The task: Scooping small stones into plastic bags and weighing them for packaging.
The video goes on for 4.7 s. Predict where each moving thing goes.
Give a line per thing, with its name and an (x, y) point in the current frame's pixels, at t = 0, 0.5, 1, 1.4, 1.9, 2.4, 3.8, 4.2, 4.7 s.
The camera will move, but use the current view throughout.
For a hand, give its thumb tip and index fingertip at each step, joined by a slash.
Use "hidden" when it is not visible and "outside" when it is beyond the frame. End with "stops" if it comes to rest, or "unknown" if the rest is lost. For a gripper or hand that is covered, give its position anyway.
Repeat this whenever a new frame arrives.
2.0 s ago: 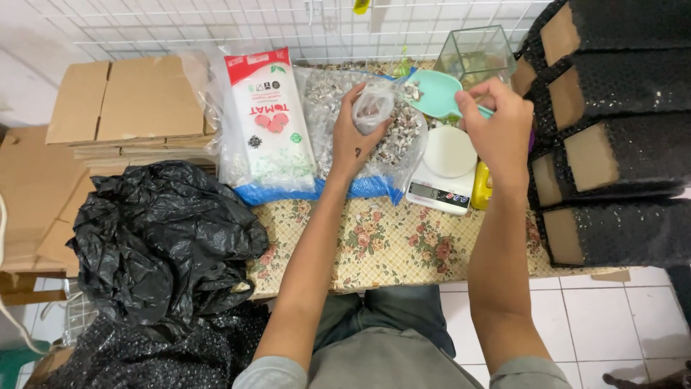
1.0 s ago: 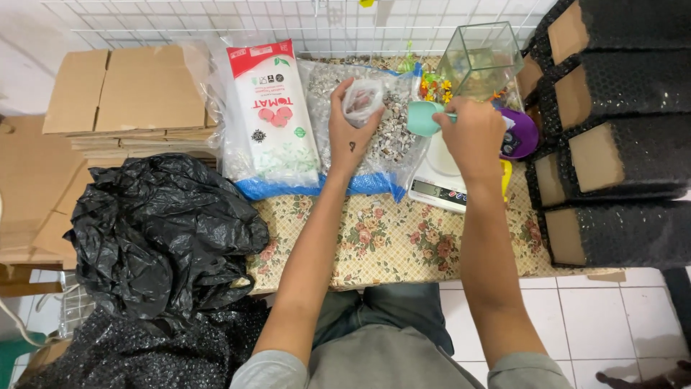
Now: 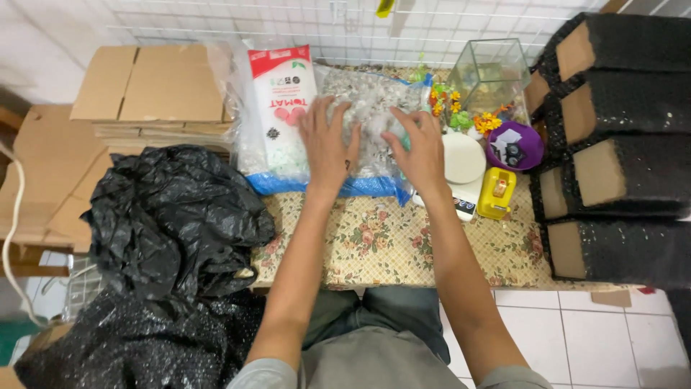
mint green plastic scoop: (408, 136) (408, 136) (408, 136) (408, 136) (421, 132) (428, 122) (427, 129) (428, 105) (398, 98)
small clear plastic bag: (370, 121) (392, 131) (392, 130) (388, 131) (382, 120) (378, 106) stops
red and white TOMAT bag pack: (285, 110) (268, 101) (262, 101) (270, 109) stops
left hand: (358, 126)/(350, 105) (290, 119)/(296, 104) (303, 127)/(290, 101) (372, 124)/(365, 110) (364, 123)/(375, 127) (382, 134)/(368, 96) (382, 126)/(369, 99) (388, 130)/(372, 99) (390, 128)/(370, 96)
right hand: (383, 135)/(392, 110) (386, 137)/(397, 113) (390, 137)/(399, 113) (404, 133)/(400, 116) (398, 144)/(416, 117) (426, 153)/(437, 118) (442, 142)/(443, 126) (446, 122)/(449, 105) (415, 117)/(413, 100)

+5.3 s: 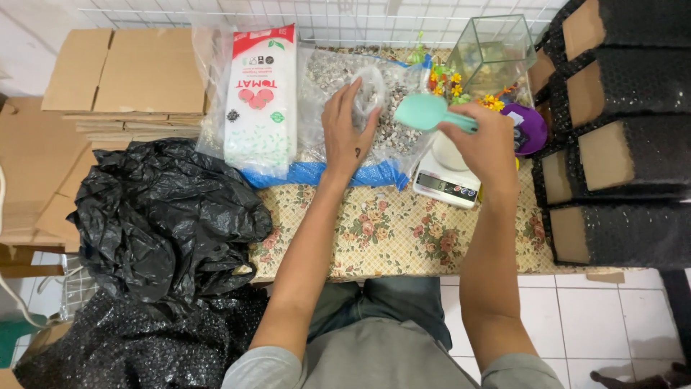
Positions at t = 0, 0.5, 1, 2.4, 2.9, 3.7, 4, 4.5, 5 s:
mint green plastic scoop: (425, 112) (423, 120) (421, 117) (407, 85) (429, 73) (414, 115) (413, 115) (421, 103) (419, 81)
left hand: (379, 110)/(360, 79) (380, 109)/(365, 80) (386, 113)/(369, 80) (380, 115)/(367, 76) (366, 120)/(348, 82) (354, 113)/(343, 78) (359, 111)/(347, 75) (372, 113)/(347, 72) (376, 111)/(366, 82)
right hand: (439, 124)/(446, 108) (427, 124)/(436, 112) (435, 121)/(441, 109) (419, 102)/(417, 88) (439, 95)/(451, 76) (423, 115)/(431, 106) (422, 119)/(429, 109) (437, 110)/(443, 100) (435, 97)/(444, 80)

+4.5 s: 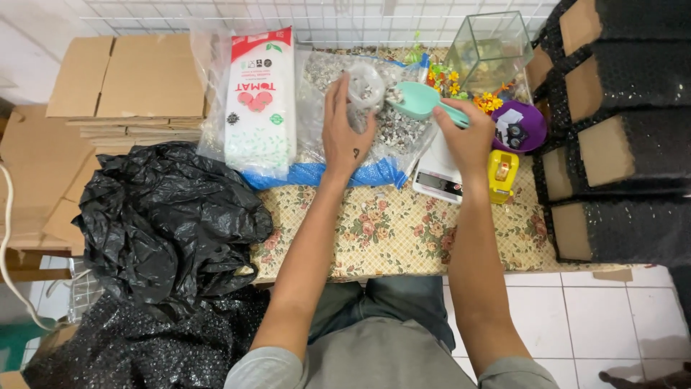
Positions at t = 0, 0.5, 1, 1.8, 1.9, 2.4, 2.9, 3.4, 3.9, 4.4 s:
mint green plastic scoop: (419, 102) (415, 80) (400, 71) (404, 110) (398, 106) (401, 101) (428, 95) (430, 92) (445, 81) (395, 83)
small clear plastic bag: (365, 86) (369, 88) (369, 93) (347, 86) (343, 84) (348, 91) (352, 94) (360, 91) stops
left hand: (370, 113)/(344, 73) (373, 111)/(363, 83) (375, 112)/(363, 84) (341, 107)/(343, 97) (338, 106)/(339, 95) (344, 112)/(333, 73) (365, 103)/(339, 72) (372, 109)/(366, 90) (372, 107)/(356, 78) (377, 109)/(352, 77)
right hand: (435, 109)/(441, 99) (432, 96)/(440, 79) (415, 93)/(418, 74) (414, 112)/(418, 100) (407, 109)/(411, 97) (407, 107)/(414, 96) (451, 86)/(454, 97) (456, 80)/(460, 92) (486, 74)/(487, 88) (422, 82)/(426, 84)

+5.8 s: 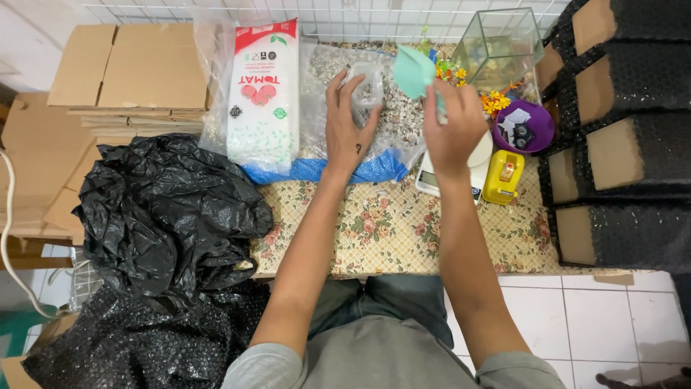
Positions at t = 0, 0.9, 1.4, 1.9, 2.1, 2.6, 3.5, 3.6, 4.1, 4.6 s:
mint green plastic scoop: (415, 73) (453, 81) (442, 98) (422, 124) (416, 130) (387, 125) (425, 111) (425, 110) (426, 94) (382, 87)
left hand: (382, 103)/(363, 76) (419, 121)/(429, 110) (393, 124)/(397, 95) (383, 140)/(396, 133) (370, 145)/(378, 141) (351, 125)/(358, 126) (370, 104)/(366, 82) (370, 104)/(359, 79) (375, 106)/(354, 73) (372, 109)/(349, 67)
right hand: (430, 85)/(432, 83) (476, 84)/(479, 86) (465, 90)/(476, 95) (439, 124)/(448, 110) (439, 116)/(443, 114) (409, 116)/(416, 118) (433, 111)/(440, 102) (434, 115)/(441, 102) (439, 105)/(449, 91) (406, 95)/(395, 85)

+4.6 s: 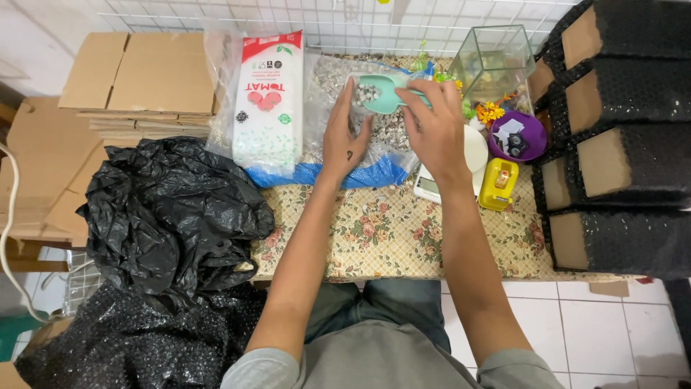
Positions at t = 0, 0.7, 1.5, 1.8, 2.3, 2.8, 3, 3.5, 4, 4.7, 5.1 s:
mint green plastic scoop: (383, 94) (406, 79) (415, 113) (414, 112) (434, 92) (387, 95) (385, 93) (382, 96) (423, 98) (414, 105) (419, 103)
left hand: (373, 116)/(352, 75) (372, 123)/(341, 81) (368, 117)/(340, 77) (367, 116)/(340, 77) (370, 121)/(352, 84) (369, 119)/(358, 84) (368, 119)/(364, 99) (371, 117)/(362, 112) (365, 113)/(354, 113) (379, 114)/(366, 105) (377, 113)/(375, 101)
right hand: (405, 102)/(396, 92) (425, 93)/(421, 83) (425, 116)/(430, 106) (427, 121)/(430, 106) (448, 109)/(458, 91) (410, 113)/(412, 92) (411, 107)/(422, 86) (395, 121)/(392, 105) (445, 111)/(445, 99) (437, 111)/(436, 104) (453, 109)/(449, 104)

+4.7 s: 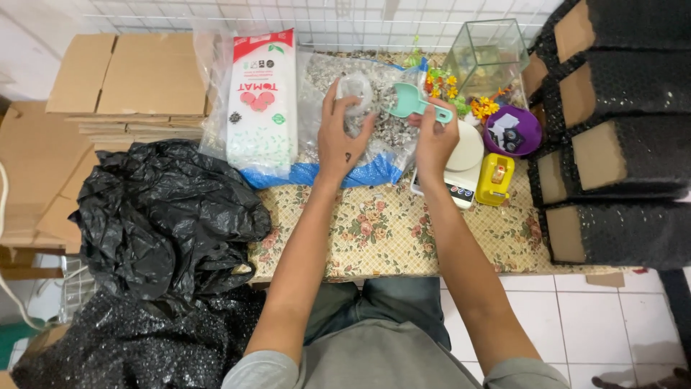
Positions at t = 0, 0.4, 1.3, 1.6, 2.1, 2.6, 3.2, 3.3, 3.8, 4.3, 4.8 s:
mint green plastic scoop: (409, 102) (414, 99) (397, 93) (387, 99) (376, 92) (424, 97) (423, 118) (421, 121) (417, 122) (372, 122) (369, 119)
small clear plastic bag: (355, 94) (359, 97) (358, 98) (359, 103) (359, 106) (358, 95) (343, 59) (344, 72) (331, 80) (321, 78) (321, 78)
left hand: (374, 112)/(361, 103) (372, 110)/(369, 99) (363, 109)/(358, 87) (361, 111)/(357, 87) (365, 129)/(359, 94) (360, 107)/(359, 103) (348, 78)/(343, 65) (352, 85)/(344, 67) (349, 108)/(324, 70) (340, 105)/(312, 71) (336, 103)/(313, 73)
right hand: (432, 107)/(431, 100) (448, 105)/(444, 99) (444, 101)/(434, 96) (413, 114)/(411, 100) (388, 122)/(387, 110) (454, 105)/(452, 97) (456, 103)/(452, 107) (453, 103)/(448, 109) (458, 100)/(455, 112) (409, 104)/(411, 113) (387, 120)/(396, 112)

